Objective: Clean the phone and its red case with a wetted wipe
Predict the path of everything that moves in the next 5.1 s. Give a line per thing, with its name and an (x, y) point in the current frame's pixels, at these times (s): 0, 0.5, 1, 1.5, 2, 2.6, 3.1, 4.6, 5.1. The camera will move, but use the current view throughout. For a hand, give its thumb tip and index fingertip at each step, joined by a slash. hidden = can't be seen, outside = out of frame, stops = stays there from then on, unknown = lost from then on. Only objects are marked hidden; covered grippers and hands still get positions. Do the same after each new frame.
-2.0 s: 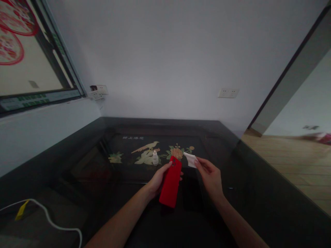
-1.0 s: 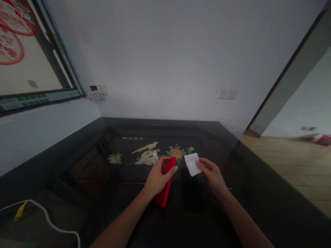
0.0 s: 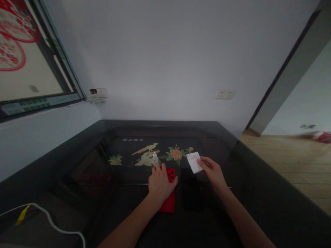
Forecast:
black smartphone: (192, 189) (192, 189) (192, 189) (192, 189) (194, 185) (185, 182) (180, 179) (185, 182) (187, 186)
white wipe: (194, 162) (195, 162) (198, 160) (200, 160) (199, 160) (198, 162) (199, 161) (194, 161) (187, 166)
left hand: (176, 176)/(165, 166) (177, 174)/(164, 166) (195, 177)/(180, 168) (205, 186)/(183, 167) (202, 186)/(186, 171) (188, 166)/(190, 177) (187, 169)/(187, 169) (179, 160)/(193, 166) (179, 160)/(195, 166)
right hand: (197, 160)/(197, 159) (199, 159)/(198, 159) (202, 158)/(201, 158) (204, 157)/(203, 157) (203, 158)/(202, 158) (200, 159)/(199, 159) (201, 158)/(201, 158) (197, 161)/(196, 160) (190, 169)/(187, 167)

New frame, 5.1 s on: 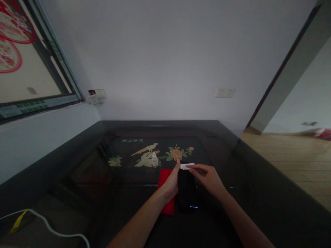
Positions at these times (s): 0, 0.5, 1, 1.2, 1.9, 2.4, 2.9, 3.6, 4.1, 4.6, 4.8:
black smartphone: (187, 187) (184, 182) (186, 184) (188, 185) (183, 182) (181, 185) (179, 183) (183, 185) stops
white wipe: (187, 167) (183, 203) (193, 166) (196, 160) (183, 204) (197, 169) (198, 162) (192, 160) (181, 175) (184, 198) (188, 204)
left hand: (180, 161)/(195, 167) (175, 159)/(192, 167) (179, 160)/(195, 167) (178, 160)/(195, 168) (174, 158)/(190, 167) (192, 171)/(184, 166) (182, 167)/(186, 172) (178, 162)/(195, 172) (176, 161)/(191, 169) (178, 162)/(191, 169) (179, 163)/(193, 172)
right hand: (190, 170)/(187, 167) (189, 204)/(184, 201) (196, 164)/(194, 162) (200, 160)/(198, 158) (189, 205)/(184, 203) (198, 166)/(196, 166) (200, 159)/(199, 158) (197, 162)/(195, 160) (188, 178)/(183, 175) (191, 202)/(187, 199) (195, 203)/(190, 200)

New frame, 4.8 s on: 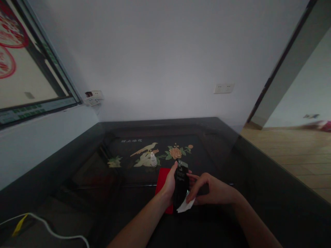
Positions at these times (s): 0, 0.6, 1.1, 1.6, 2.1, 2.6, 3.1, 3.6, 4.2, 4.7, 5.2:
black smartphone: (180, 185) (182, 184) (181, 182) (180, 182) (187, 180) (186, 180) (186, 180) (186, 180) (185, 181) (184, 183) hidden
white wipe: (186, 203) (189, 163) (179, 188) (191, 203) (196, 169) (199, 200) (206, 197) (197, 201) (193, 212) (204, 194) (209, 189)
left hand: (177, 162)/(191, 170) (177, 161)/(192, 171) (176, 160)/(189, 168) (176, 160)/(189, 169) (180, 161)/(188, 169) (176, 160)/(185, 170) (176, 160)/(184, 169) (177, 160)/(184, 171) (177, 160)/(185, 172) (180, 161)/(185, 169) unknown
right hand: (193, 202)/(188, 199) (194, 164)/(192, 161) (186, 191)/(182, 189) (193, 198)/(193, 195) (202, 172)/(204, 171) (205, 210)/(200, 208) (215, 208)/(213, 205) (204, 211)/(196, 207) (203, 219)/(196, 218) (212, 203)/(207, 199) (217, 199)/(211, 193)

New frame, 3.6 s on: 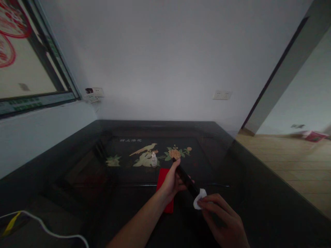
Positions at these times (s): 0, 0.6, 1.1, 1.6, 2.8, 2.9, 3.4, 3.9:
red phone case: (164, 190) (164, 190) (164, 190) (164, 190) (164, 190) (164, 190) (165, 191) (174, 183)
black smartphone: (187, 180) (186, 181) (185, 183) hidden (193, 188) (194, 188) (190, 189) (190, 184)
white wipe: (200, 199) (194, 211) (205, 194) (209, 189) (213, 195) stops
right hand: (205, 209)/(198, 206) (202, 218)/(196, 217) (211, 203)/(206, 199) (216, 199)/(209, 193) (192, 180)/(191, 183) (193, 179)/(192, 183) (190, 181)/(191, 185) (190, 174)/(189, 178)

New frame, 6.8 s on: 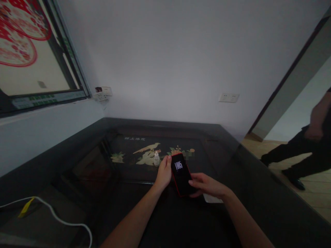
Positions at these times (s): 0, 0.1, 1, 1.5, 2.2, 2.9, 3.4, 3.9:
red phone case: (181, 176) (182, 176) (181, 182) (181, 175) (181, 176) (179, 183) (180, 186) (180, 189)
black smartphone: (182, 176) (182, 176) (181, 182) (181, 174) (181, 175) (179, 183) (180, 186) (180, 189)
left hand: (172, 155)/(174, 162) (172, 155)/(173, 162) (181, 159)/(181, 160) (175, 157)/(178, 159) (175, 158)/(178, 160) (180, 163)/(177, 164) (181, 167)/(178, 166) (181, 170)/(177, 168)
right hand: (189, 182)/(182, 179) (189, 187)/(181, 180) (191, 199)/(181, 190) (189, 190)/(180, 182) (188, 192)/(180, 182) (188, 169)/(187, 174) (187, 171)/(185, 167) (187, 171)/(185, 170)

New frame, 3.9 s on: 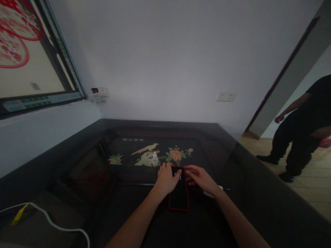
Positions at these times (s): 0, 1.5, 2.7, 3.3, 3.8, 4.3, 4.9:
left hand: (180, 170)/(175, 168) (179, 174)/(172, 170) (171, 171)/(167, 174) (170, 173)/(167, 175) (189, 183)/(175, 172) stops
right hand: (185, 171)/(183, 170) (186, 169)/(184, 174) (191, 164)/(189, 168) (190, 165)/(189, 170) stops

